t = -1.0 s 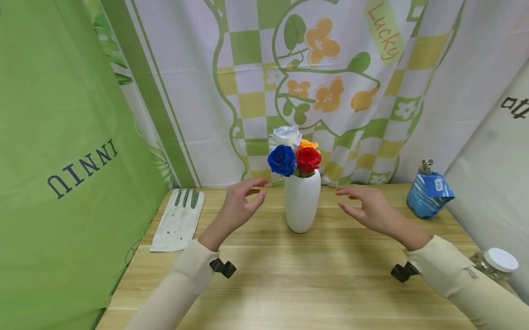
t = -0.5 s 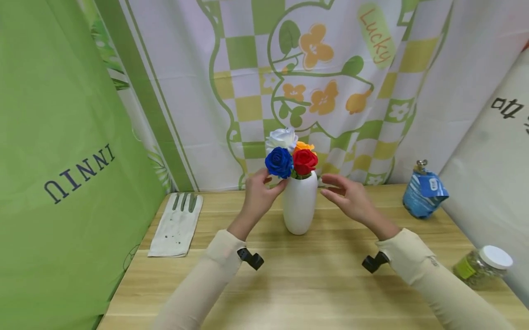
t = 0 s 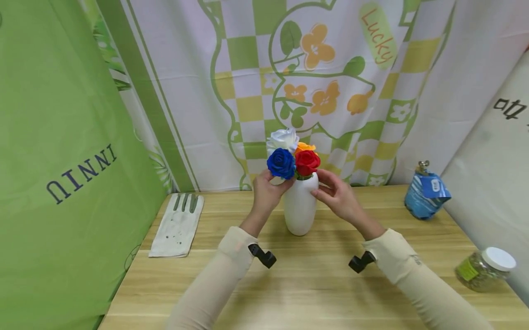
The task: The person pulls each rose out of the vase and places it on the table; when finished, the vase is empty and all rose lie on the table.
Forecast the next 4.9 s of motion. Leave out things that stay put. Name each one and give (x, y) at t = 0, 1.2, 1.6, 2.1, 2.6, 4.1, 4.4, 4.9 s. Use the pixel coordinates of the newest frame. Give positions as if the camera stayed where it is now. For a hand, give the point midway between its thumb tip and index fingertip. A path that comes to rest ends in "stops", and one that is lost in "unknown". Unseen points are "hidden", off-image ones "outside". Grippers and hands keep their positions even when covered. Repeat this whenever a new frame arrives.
blue rose: (281, 164) (277, 156) (272, 152) (272, 147) (271, 139) (254, 79) (258, 67) (251, 56)
left hand: (294, 175) (291, 166) (287, 163) (284, 158) (284, 150) (268, 99) (270, 90) (262, 86)

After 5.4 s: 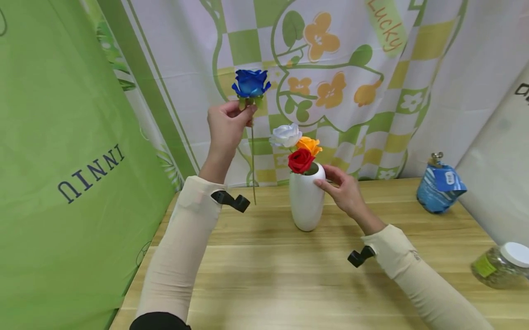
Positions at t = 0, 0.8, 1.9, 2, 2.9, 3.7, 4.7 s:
blue rose: (250, 84) (243, 134) (225, 175) (223, 178) (222, 191) (225, 199) (224, 199)
left hand: (259, 108) (247, 151) (228, 188) (227, 190) (225, 204) (226, 215) (224, 216)

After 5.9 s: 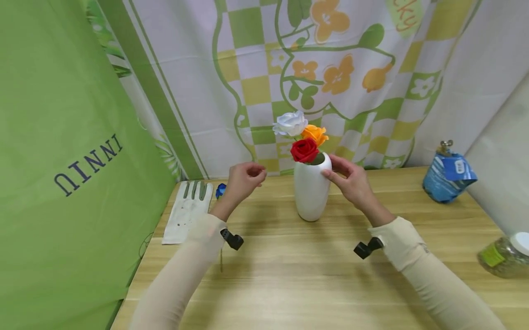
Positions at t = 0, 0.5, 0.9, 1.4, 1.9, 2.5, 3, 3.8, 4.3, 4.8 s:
red rose: (304, 151) (304, 151) (313, 151) (318, 146) (314, 142) (313, 134) (312, 123) (313, 95) (311, 79) (296, 54)
left hand: (270, 171) (305, 164) (316, 162) (320, 157) (318, 150) (315, 142) (316, 132) (314, 109) (311, 95) (300, 76)

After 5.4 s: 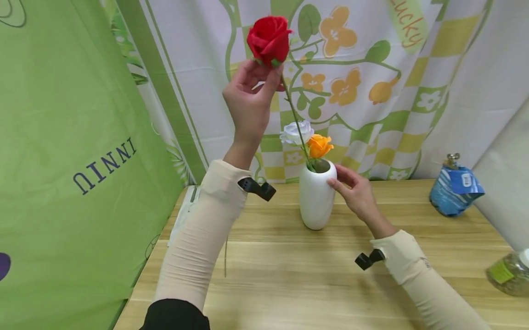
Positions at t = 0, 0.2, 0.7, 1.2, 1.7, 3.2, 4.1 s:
red rose: (269, 40) (252, 29) (244, 68) (239, 105) (244, 143) (251, 185) (251, 190)
left hand: (279, 66) (265, 57) (251, 84) (243, 117) (247, 153) (252, 196) (251, 202)

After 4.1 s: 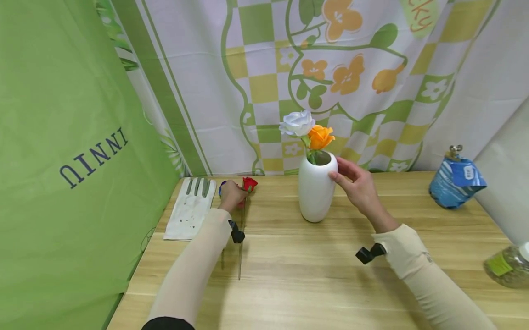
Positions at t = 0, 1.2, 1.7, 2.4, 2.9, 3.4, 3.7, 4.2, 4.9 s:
white rose: (297, 124) (297, 124) (297, 124) (297, 124) (298, 125) (297, 125) (298, 123) (300, 116) (302, 106)
left hand: (249, 195) (246, 184) (269, 162) (309, 148) (309, 146) (308, 144) (310, 142) (310, 137) (311, 129)

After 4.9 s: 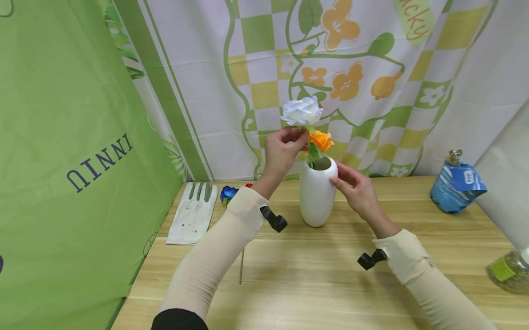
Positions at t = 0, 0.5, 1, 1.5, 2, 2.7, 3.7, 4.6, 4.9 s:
white rose: (302, 112) (304, 105) (307, 96) (306, 81) (304, 59) (307, 28) (292, 3) (277, 65) (263, 94)
left hand: (311, 134) (314, 130) (316, 122) (314, 110) (315, 92) (317, 68) (308, 31) (282, 93) (272, 116)

